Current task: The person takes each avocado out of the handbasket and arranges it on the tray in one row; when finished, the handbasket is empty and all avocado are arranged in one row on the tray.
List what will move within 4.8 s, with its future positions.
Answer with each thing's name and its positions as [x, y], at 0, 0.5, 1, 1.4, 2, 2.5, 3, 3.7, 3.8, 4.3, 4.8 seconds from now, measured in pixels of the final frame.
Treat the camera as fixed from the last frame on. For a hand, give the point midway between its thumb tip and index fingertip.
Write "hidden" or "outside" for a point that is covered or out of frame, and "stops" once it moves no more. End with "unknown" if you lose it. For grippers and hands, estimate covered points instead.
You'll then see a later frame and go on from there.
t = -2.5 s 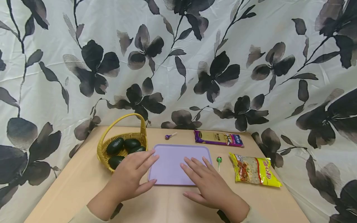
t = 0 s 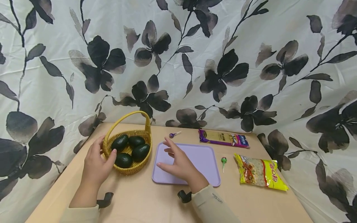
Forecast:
dark green avocado: [141, 152] [141, 152] [141, 152] [141, 152] [141, 152] [141, 152] [141, 152] [141, 152] [141, 152] [141, 152] [132, 152]
left hand: [107, 143] [105, 150] stops
right hand: [159, 150] [152, 148] [144, 145] [139, 146] [133, 143] [130, 140] [130, 139] [129, 147] [129, 150] [127, 151] [127, 146]

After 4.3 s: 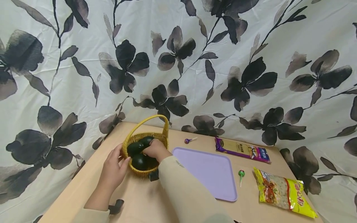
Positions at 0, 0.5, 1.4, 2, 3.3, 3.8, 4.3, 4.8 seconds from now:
dark green avocado: [151, 160] [153, 158] [157, 151] [168, 140] [180, 161] [178, 167] [177, 167] [175, 170]
right hand: [144, 152] [144, 148] [148, 141] [161, 130] [174, 155] [171, 160] [170, 159] [173, 154]

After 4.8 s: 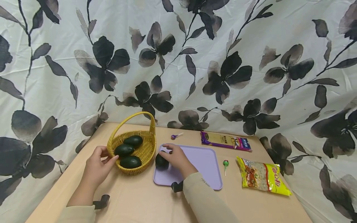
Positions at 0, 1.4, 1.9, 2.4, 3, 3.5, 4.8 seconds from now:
dark green avocado: [131, 162] [131, 162] [131, 162] [131, 162] [131, 162] [131, 162] [134, 152]
right hand: [159, 149] [135, 147] [129, 152] [125, 156] [122, 160] [123, 161] [124, 148]

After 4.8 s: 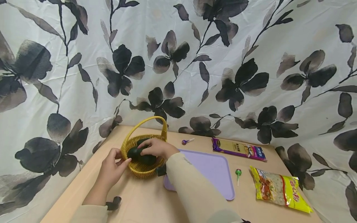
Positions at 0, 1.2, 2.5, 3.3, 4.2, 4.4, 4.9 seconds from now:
dark green avocado: [147, 158] [165, 148] [182, 154] [186, 161] [186, 166] stops
right hand: [137, 153] [158, 139] [177, 148] [182, 154] [182, 160] [183, 158] [188, 156]

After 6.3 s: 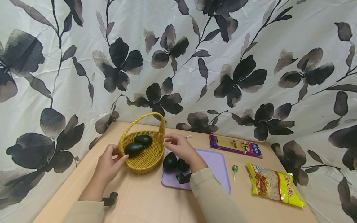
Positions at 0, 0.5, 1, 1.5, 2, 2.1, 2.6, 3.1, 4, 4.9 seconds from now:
dark green avocado: [134, 149] [134, 149] [134, 149] [134, 149] [133, 151] [131, 155] [133, 157] [139, 161] [142, 160] [149, 150]
right hand: [161, 141] [149, 141] [142, 143] [137, 141] [134, 144] [132, 145] [131, 147] [132, 157] [131, 155] [139, 145]

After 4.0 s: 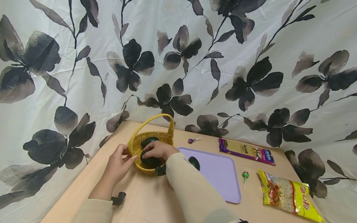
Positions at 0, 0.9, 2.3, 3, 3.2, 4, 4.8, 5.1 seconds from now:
dark green avocado: [151, 160] [158, 151] [177, 147] [189, 148] [191, 150] [204, 157] [207, 166] [207, 169]
right hand: [140, 155] [148, 145] [171, 140] [184, 141] [187, 143] [201, 151] [204, 159] [204, 163]

